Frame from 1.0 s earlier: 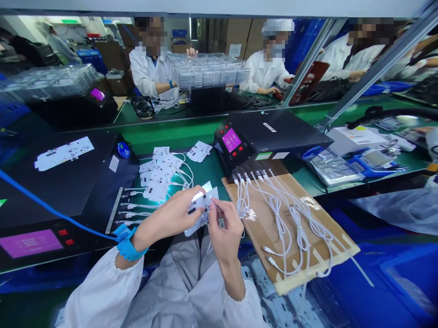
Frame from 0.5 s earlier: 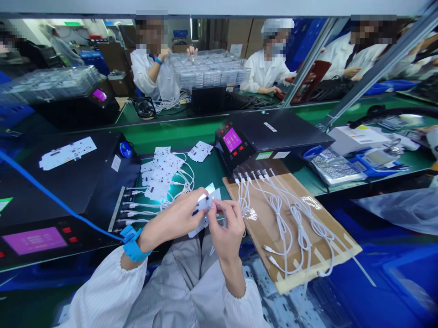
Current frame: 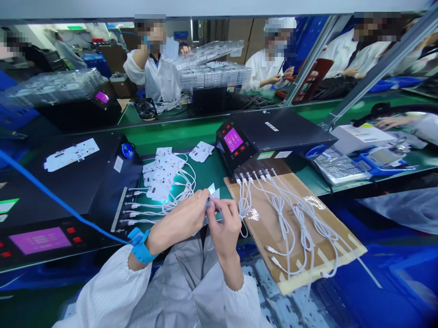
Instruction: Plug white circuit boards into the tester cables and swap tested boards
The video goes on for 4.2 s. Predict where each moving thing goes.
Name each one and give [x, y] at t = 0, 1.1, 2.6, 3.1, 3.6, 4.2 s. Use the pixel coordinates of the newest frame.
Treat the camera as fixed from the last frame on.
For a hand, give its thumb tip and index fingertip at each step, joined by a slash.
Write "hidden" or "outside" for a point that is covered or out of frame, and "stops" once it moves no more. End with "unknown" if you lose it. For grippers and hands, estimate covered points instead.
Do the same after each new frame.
white circuit board: [209, 206] [217, 189] stops
white circuit board: [216, 195] [192, 181] [242, 215] [243, 217] [248, 217] [253, 225]
white USB cable: [244, 200] [215, 229] hidden hidden hidden [211, 228]
white USB cable: [285, 231] [285, 231] [285, 221] [285, 221] [283, 220] hidden
left hand: [203, 207]/[208, 209] [204, 184]/[192, 167] [257, 208]/[242, 191] [257, 212]/[241, 192] [261, 213]/[251, 207] [262, 222]/[264, 214]
right hand: [214, 204]/[209, 200] [224, 200]/[223, 191] [286, 235]/[282, 224] [284, 239]/[278, 225] [335, 219]/[316, 216] [270, 215]/[263, 210]

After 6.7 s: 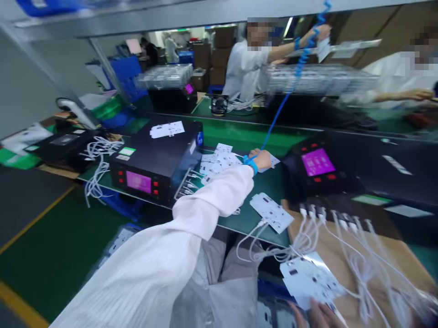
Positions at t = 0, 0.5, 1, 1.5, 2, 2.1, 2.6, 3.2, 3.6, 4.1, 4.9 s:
white circuit board: [265, 159] [267, 159] [264, 152] [282, 210] [283, 224] [282, 224] [284, 227] [284, 227] [281, 229] [281, 234] [295, 277]
white USB cable: hidden [393, 327] outside [404, 314] [403, 304] [402, 303] [397, 296] [388, 290] [386, 286] [382, 286] [411, 318]

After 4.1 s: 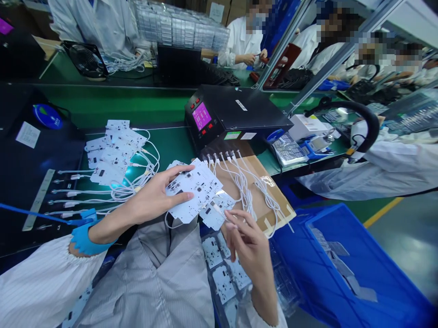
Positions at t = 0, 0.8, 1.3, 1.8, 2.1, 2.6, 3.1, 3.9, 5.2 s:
white circuit board: [194, 190] [211, 217] [213, 218] [224, 219] [212, 226] [222, 220] hidden hidden hidden
white circuit board: hidden [222, 193] [223, 194] [222, 197] [209, 186] [214, 196] [234, 204] [229, 201] [237, 206]
thin white stick: [290, 228] [290, 228] [290, 228] [290, 228] [290, 228] [290, 228] hidden hidden [281, 206]
white USB cable: [242, 191] [253, 201] [253, 201] [253, 201] [253, 201] [253, 201] hidden hidden hidden
white USB cable: [270, 200] [270, 200] [270, 200] [270, 200] [270, 200] [270, 200] [273, 209] [262, 211] [265, 205]
left hand: [197, 194]/[195, 168] [214, 216]/[218, 195] [215, 219]/[224, 200] [232, 218]/[223, 192] [216, 191]/[208, 172] [220, 195]/[213, 175] [242, 200]/[229, 178] [238, 198]/[225, 177] [239, 205]/[234, 186]
right hand: [233, 223]/[226, 213] [224, 205]/[219, 202] [223, 207]/[217, 204] [239, 213]/[234, 210] [225, 213]/[220, 209] [235, 223]/[228, 210] [276, 227]/[271, 223] [260, 218]/[256, 215] [305, 212]/[299, 208]

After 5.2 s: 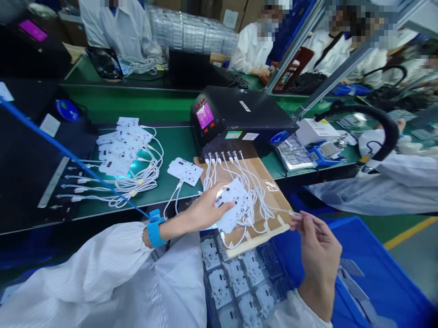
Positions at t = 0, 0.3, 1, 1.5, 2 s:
white circuit board: [233, 204] [235, 209] [233, 213] [235, 215] [239, 215]
thin white stick: [282, 210] [255, 195] [246, 196] [249, 198] [252, 198]
left hand: [234, 203]/[232, 185] [240, 205]/[240, 196] [244, 209]/[246, 200] [247, 211]/[252, 202] [248, 209]/[254, 206]
right hand: [304, 217]/[300, 213] [262, 195]/[260, 190] [246, 199]/[248, 196] [248, 202]/[251, 199] [249, 201]/[252, 194]

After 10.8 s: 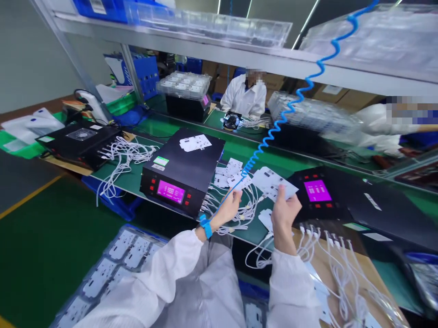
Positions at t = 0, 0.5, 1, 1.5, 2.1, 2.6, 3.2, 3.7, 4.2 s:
white circuit board: [274, 184] [257, 186] [272, 187] [276, 173] [257, 169] [280, 177] [277, 171] [279, 177] [272, 176]
white circuit board: [240, 181] [252, 179] [272, 184] [278, 170] [256, 168] [279, 175] [275, 168] [278, 175] [271, 174]
white circuit board: [224, 178] [224, 178] [250, 178] [269, 178] [263, 179] [278, 181] [277, 172] [283, 178] [277, 177]
left hand: [242, 190]/[240, 197] [257, 194]/[253, 202] [249, 180]/[246, 180] [254, 174]/[252, 178] [261, 179]/[256, 191] [266, 188]/[264, 197] [273, 185]/[269, 190] [237, 170]/[233, 170] [233, 168]/[233, 170]
right hand: [276, 184]/[273, 185] [264, 177]/[261, 182] [284, 186]/[288, 180] [265, 180]/[275, 168] [260, 178]/[255, 173] [285, 172]/[286, 174] [283, 168]/[285, 169] [285, 176]/[289, 173] [275, 173]/[276, 166]

